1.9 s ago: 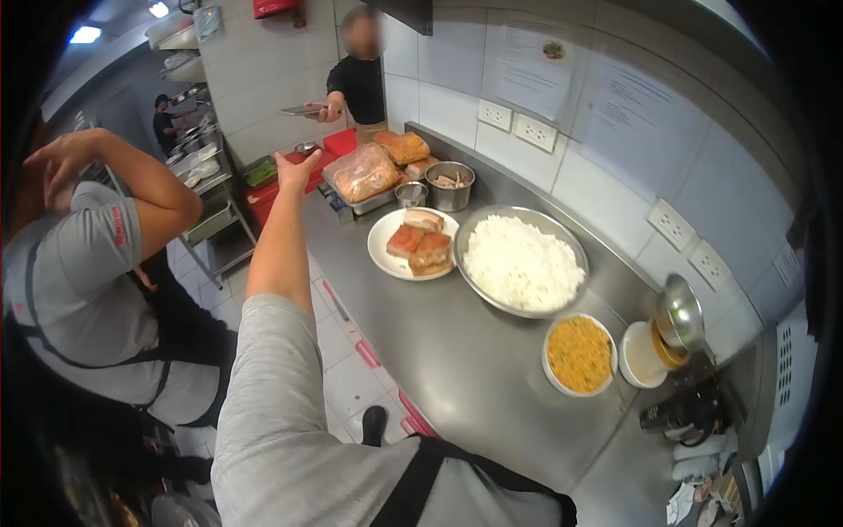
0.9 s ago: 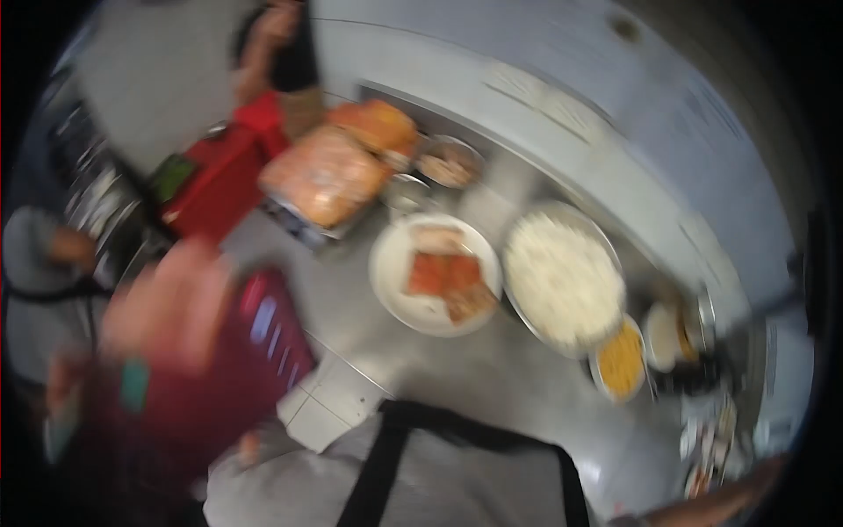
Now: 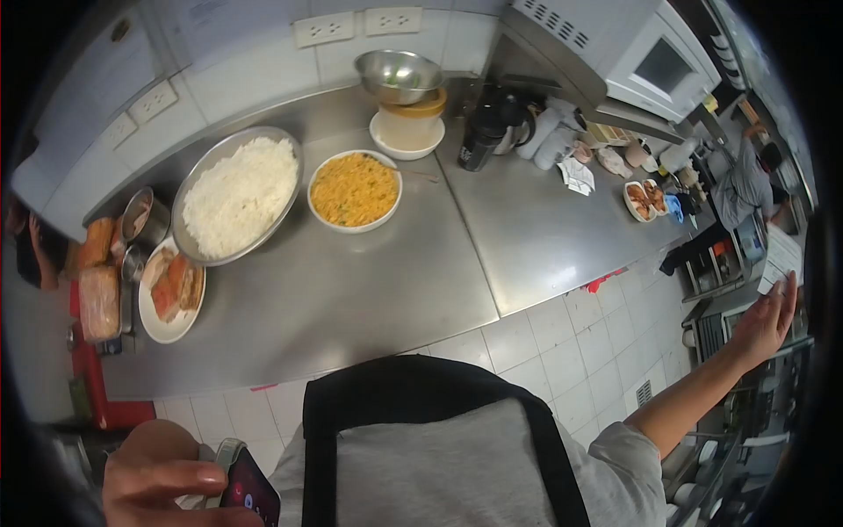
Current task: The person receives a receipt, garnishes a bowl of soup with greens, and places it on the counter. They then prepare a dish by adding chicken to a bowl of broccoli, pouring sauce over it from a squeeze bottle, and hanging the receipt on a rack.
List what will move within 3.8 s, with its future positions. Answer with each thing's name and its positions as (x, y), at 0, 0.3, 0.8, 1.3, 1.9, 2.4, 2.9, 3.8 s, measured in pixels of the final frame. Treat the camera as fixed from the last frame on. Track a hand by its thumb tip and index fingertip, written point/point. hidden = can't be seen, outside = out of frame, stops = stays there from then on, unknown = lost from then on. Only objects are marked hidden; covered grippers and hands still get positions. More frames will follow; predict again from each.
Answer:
smartphone with red screen: (245, 489) (294, 440) (586, 343) (650, 332) (666, 323) (667, 320) (663, 318) (723, 236)
white paper receipt: (780, 258) (710, 251) (652, 151) (609, 167) (611, 161) (619, 156) stops
right hand: (781, 289)/(791, 277) (715, 263)/(726, 247) (613, 150)/(615, 145) (577, 176)/(580, 169) (580, 160)/(581, 157) (608, 167)/(617, 159) (622, 166)/(635, 159) (715, 166)/(728, 168)

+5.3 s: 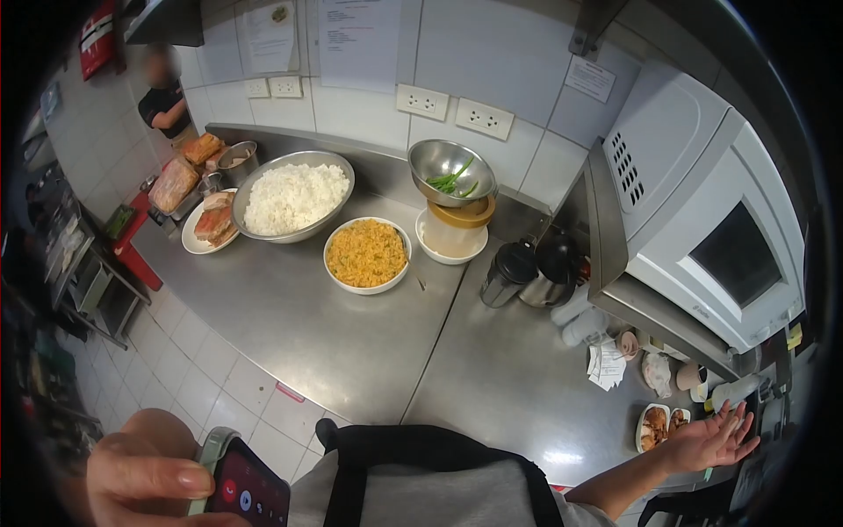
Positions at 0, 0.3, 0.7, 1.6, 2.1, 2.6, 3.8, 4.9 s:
smartphone with red screen: (245, 482) (248, 481) (249, 480) (245, 477) (248, 480) (250, 478) (210, 498) hidden
right hand: (736, 425)/(753, 432) (735, 422)/(753, 429) (734, 421)/(752, 430) (735, 424)/(753, 431) (735, 422)/(753, 429) (734, 420)/(752, 428) (737, 419)/(754, 422) (176, 233)/(170, 205)

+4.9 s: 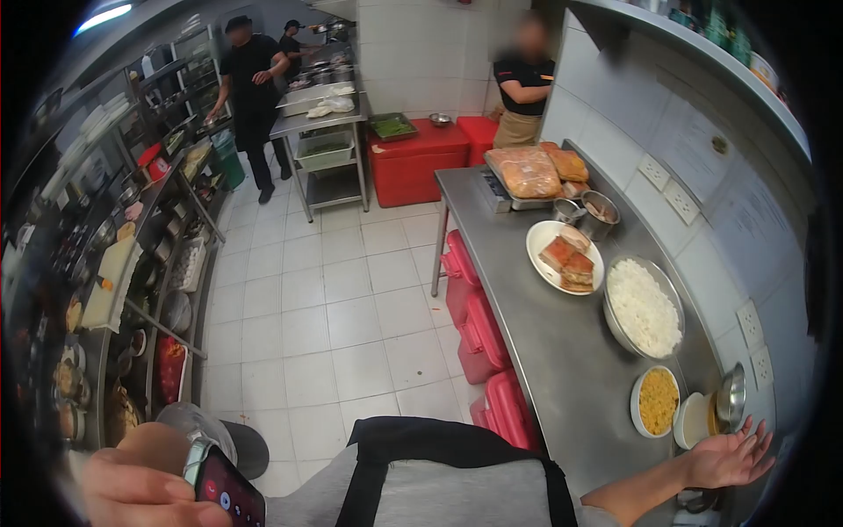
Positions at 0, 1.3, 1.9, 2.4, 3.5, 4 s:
smartphone with red screen: (227, 489) (335, 84) (330, 60) (364, 51) (473, 79) (485, 78)
right hand: (752, 446)/(769, 452) (615, 142)/(635, 137) (525, 84)/(540, 77) (549, 116)/(570, 114) (482, 215)/(498, 216) (495, 220)/(511, 218)

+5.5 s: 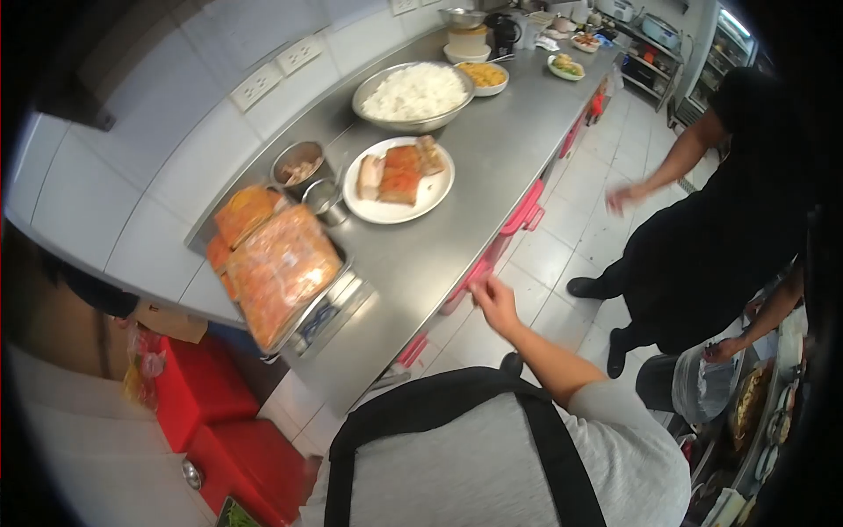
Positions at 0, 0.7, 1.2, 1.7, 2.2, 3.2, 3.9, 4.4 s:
white square bowl of broccoli and chicken: (566, 66) (566, 66) (566, 66) (572, 62) (578, 54) (609, 24) (608, 26) (615, 33)
left hand: (317, 445)/(319, 452) (569, 152)/(570, 160) (552, 63)/(550, 66) (572, 71)/(569, 73) (588, 64)/(582, 66) (615, 32)/(611, 32) stops
right hand: (475, 286)/(473, 285) (637, 170)/(635, 167) (682, 303)/(681, 304) (688, 168)/(687, 170) (617, 46)/(617, 49) (619, 33)/(616, 33) (617, 31)/(614, 29) (605, 27)/(602, 24)

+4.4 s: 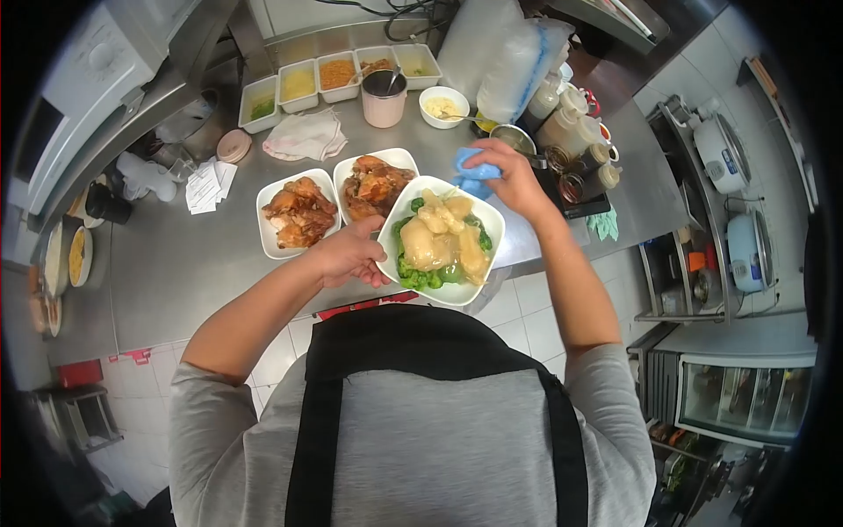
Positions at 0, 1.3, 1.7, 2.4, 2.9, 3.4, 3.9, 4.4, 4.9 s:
white square bowl of broccoli and chicken: (440, 241) (433, 206) (430, 189) (436, 175) (437, 178) (359, 194) (455, 236) (470, 274) (443, 286)
blue cloth: (476, 171) (506, 193) (486, 221) (462, 245) (489, 255) (462, 213) stops
large squeeze bottle of dark sauce: (568, 107) (568, 107) (568, 107) (568, 107) (568, 107) (568, 107) (566, 97) (655, 100) (544, 229)
left hand: (384, 256)/(398, 233) (378, 223)/(392, 207) (384, 213)/(391, 197) (410, 212)/(408, 199) (411, 219)/(407, 203) (329, 251)/(328, 225) (459, 298)/(438, 283) (473, 323)/(457, 318) (439, 333)/(423, 322)
right hand: (487, 181)/(471, 165) (505, 197)/(500, 175) (489, 219)/(489, 197) (472, 240)/(466, 218) (501, 246)/(492, 224) (600, 147)/(607, 141) (571, 113)/(562, 81) (663, 91)/(688, 67) (535, 245)/(558, 190)

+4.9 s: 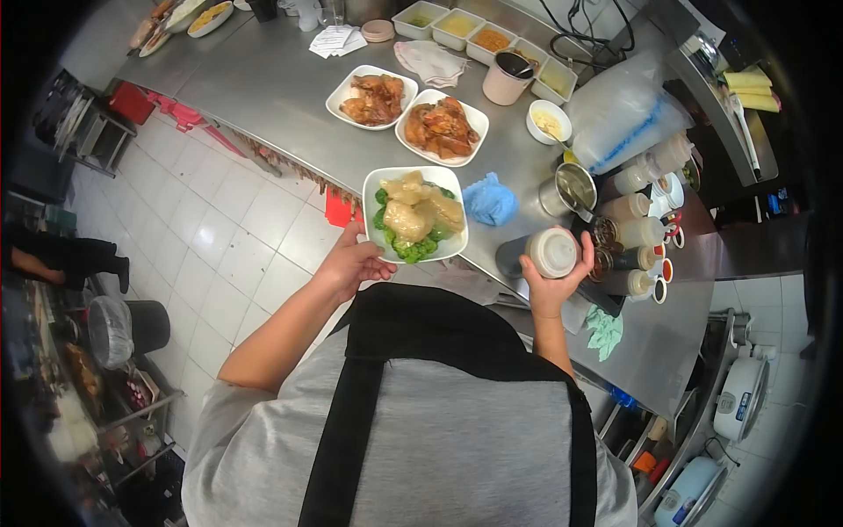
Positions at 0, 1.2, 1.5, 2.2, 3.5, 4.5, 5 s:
white square bowl of broccoli and chicken: (415, 213) (419, 205) (426, 201) (453, 207) (505, 241) (666, 348) (725, 336)
large squeeze bottle of dark sauce: (540, 254) (484, 184) (505, 203) (534, 207) (655, 199) (695, 216) (695, 216)
left hand: (378, 249)/(377, 233) (374, 229)/(380, 214) (379, 227)/(385, 212) (400, 224)/(408, 207) (459, 278)/(456, 256) (645, 343)/(641, 333) (710, 354)/(715, 330)
right hand: (519, 256)/(579, 231) (509, 219)/(494, 159) (529, 237)/(515, 177) (512, 248)/(542, 188) (645, 218)/(664, 186) (661, 398)/(661, 372) (716, 366)/(716, 352)

